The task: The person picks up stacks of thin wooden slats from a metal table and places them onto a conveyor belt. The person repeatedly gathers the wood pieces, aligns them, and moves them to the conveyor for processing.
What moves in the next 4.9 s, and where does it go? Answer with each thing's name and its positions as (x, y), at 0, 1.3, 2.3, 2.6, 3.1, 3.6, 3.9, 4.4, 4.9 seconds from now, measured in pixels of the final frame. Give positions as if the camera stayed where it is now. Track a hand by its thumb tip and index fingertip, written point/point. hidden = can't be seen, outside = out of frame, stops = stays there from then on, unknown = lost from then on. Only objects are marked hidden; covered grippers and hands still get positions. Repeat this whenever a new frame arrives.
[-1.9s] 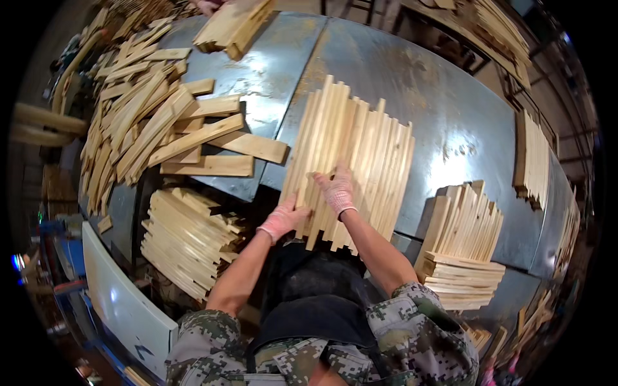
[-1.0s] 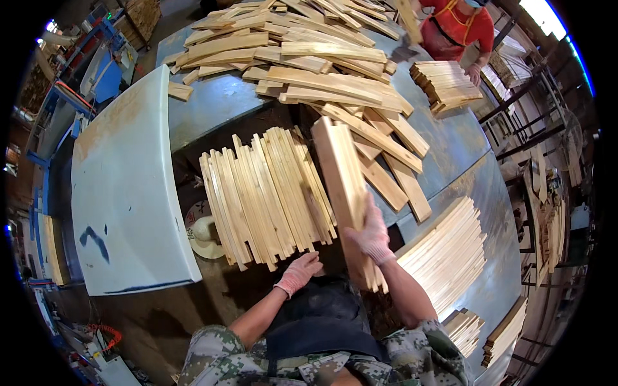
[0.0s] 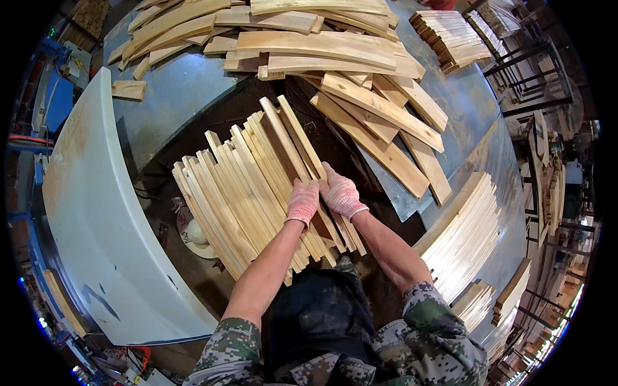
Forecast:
small bundle of wooden slats: (309, 176) (213, 233) (202, 235) (204, 235) (204, 235) (204, 235) (204, 235) hidden hidden
wide batch of pale wooden slats: (464, 234) (464, 234) (464, 234) (464, 234) (458, 240) (456, 257) (446, 263) (220, 359) (128, 329)
left hand: (316, 185)/(299, 180) (222, 243)/(211, 242) (206, 228)/(181, 217) (409, 223)/(407, 212) (431, 210)/(421, 195) (445, 250)/(436, 226) (425, 286)/(414, 247) (181, 378)/(164, 344) (107, 344)/(109, 326)
right hand: (320, 181)/(328, 163) (228, 248)/(225, 227) (421, 282)/(420, 265) (469, 283)/(470, 281) (467, 269)/(465, 261) (469, 287)/(459, 279) (476, 278)/(461, 265) (335, 326)/(318, 297) (148, 282)/(146, 279)

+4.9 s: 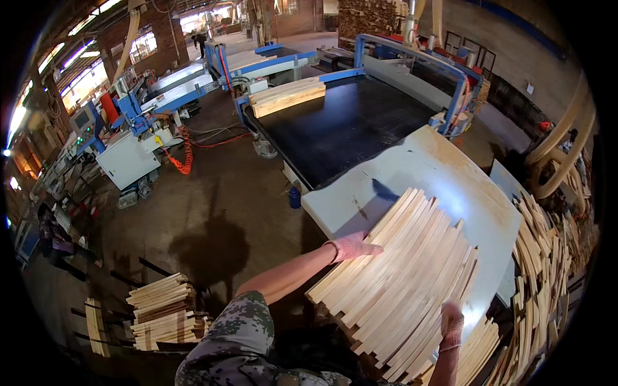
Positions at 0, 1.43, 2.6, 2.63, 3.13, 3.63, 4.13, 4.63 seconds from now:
wide batch of pale wooden slats: (401, 282) (311, 115) (308, 96) (308, 96) (310, 98) (324, 128) hidden hidden
single orange-tinted wooden slat: hidden hidden (303, 70) (303, 68) (303, 88) (340, 239) (184, 364) (162, 309)
left hand: (382, 250)/(371, 239) (300, 119)/(304, 105) (292, 91)/(288, 90) (291, 88)/(288, 88) (289, 102)/(292, 105) (311, 227)/(320, 228) (291, 333)/(297, 344) (306, 344)/(310, 345)
right hand: (452, 306)/(451, 303) (339, 128)/(346, 140) (345, 87)/(362, 89) (347, 98)/(364, 102) (322, 130)/(331, 139) (319, 223)/(341, 246) (201, 359)/(206, 358) (172, 308)/(174, 302)

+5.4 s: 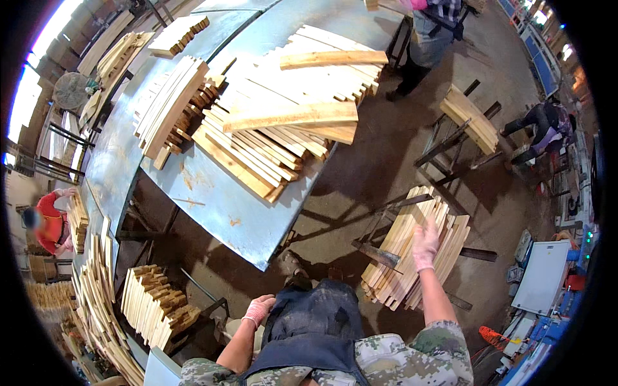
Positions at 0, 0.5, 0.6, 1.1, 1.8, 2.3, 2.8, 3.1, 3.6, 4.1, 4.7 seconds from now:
bunch of a few wooden slats: (292, 118) (290, 120) (291, 119) (295, 99) (372, 160) (440, 273) (434, 268) (440, 253) (440, 253) hidden hidden
wide batch of knotty wooden slats: (263, 143) (263, 143) (263, 143) (263, 143) (263, 143) (263, 143) (263, 143) (263, 143) (263, 143) (269, 131) (257, 142)
left hand: (274, 303)/(273, 298) (249, 280)/(250, 278) (253, 279)/(256, 276) (265, 259)/(265, 259) (260, 259)/(262, 256) (274, 275)/(275, 271) (280, 286)/(280, 283) (277, 273)/(277, 269) (249, 204)/(243, 211) (249, 176)/(250, 181) (224, 193)/(220, 190)
right hand: (415, 228)/(428, 213) (337, 150)/(330, 117) (340, 145)/(331, 116) (319, 107)/(313, 91) (374, 182)/(391, 170) (432, 276)/(445, 281) (426, 263)/(431, 268) (449, 235)/(455, 233) (345, 147)/(356, 138) (360, 117)/(362, 116) (325, 138)/(325, 133)

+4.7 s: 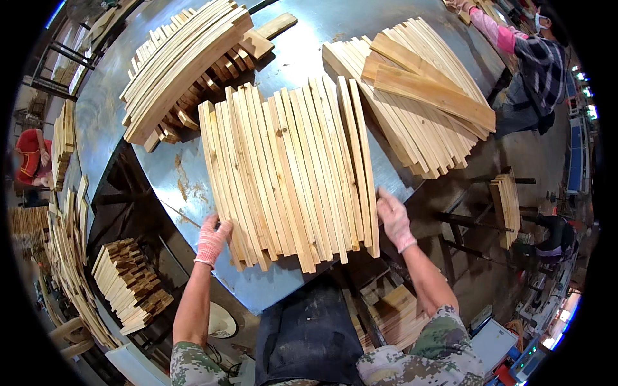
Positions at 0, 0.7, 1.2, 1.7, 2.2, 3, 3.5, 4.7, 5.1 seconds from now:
wide batch of knotty wooden slats: (292, 176) (300, 210) (248, 288) (165, 380) outside outside outside outside outside
left hand: (229, 219)/(224, 208) (242, 224)/(251, 216) (216, 305)/(219, 283) outside outside outside outside outside outside
right hand: (381, 203)/(381, 191) (380, 200)/(374, 193) (356, 229)/(359, 230) (154, 327)/(159, 324) (161, 382)/(162, 382) outside outside outside outside

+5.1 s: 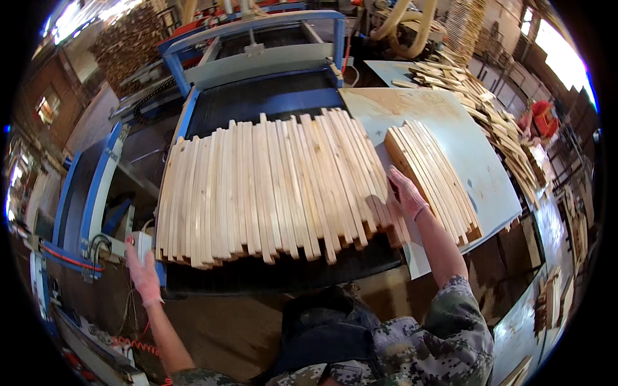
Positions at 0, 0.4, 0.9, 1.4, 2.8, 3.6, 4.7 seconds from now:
narrow batch of wooden slats: (433, 181) (433, 181) (433, 181) (433, 181) (390, 196) (189, 213) hidden
left hand: (147, 251)/(134, 243) (301, 292)/(310, 288) (372, 275)/(377, 273) (385, 252)/(385, 249) (394, 204)/(365, 187) (192, 222)/(172, 211) (463, 296)/(466, 291)
right hand: (391, 168)/(389, 165) (391, 192)/(391, 185) (406, 213)/(400, 204) (404, 225)/(395, 213) (409, 185)/(409, 191) (200, 209)/(209, 205) (442, 316)/(439, 313)

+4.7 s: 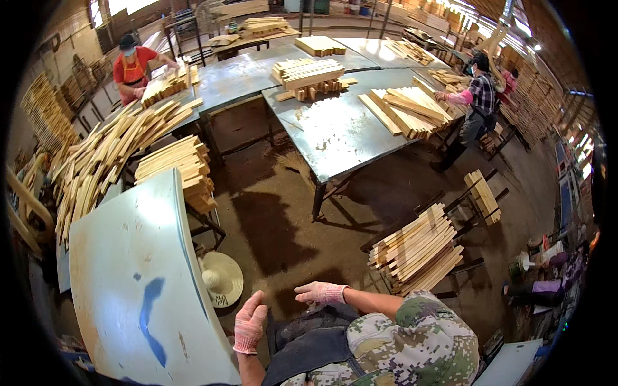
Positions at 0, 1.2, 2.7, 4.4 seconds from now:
single flat wooden slat: hidden (188, 46) (205, 47) hidden
left hand: (264, 307)/(260, 294) (240, 135)/(240, 139) (214, 66)/(207, 67) (275, 73)/(276, 76)
right hand: (297, 299)/(296, 290) (279, 163)/(280, 165) (233, 97)/(237, 103) (304, 67)/(313, 63)

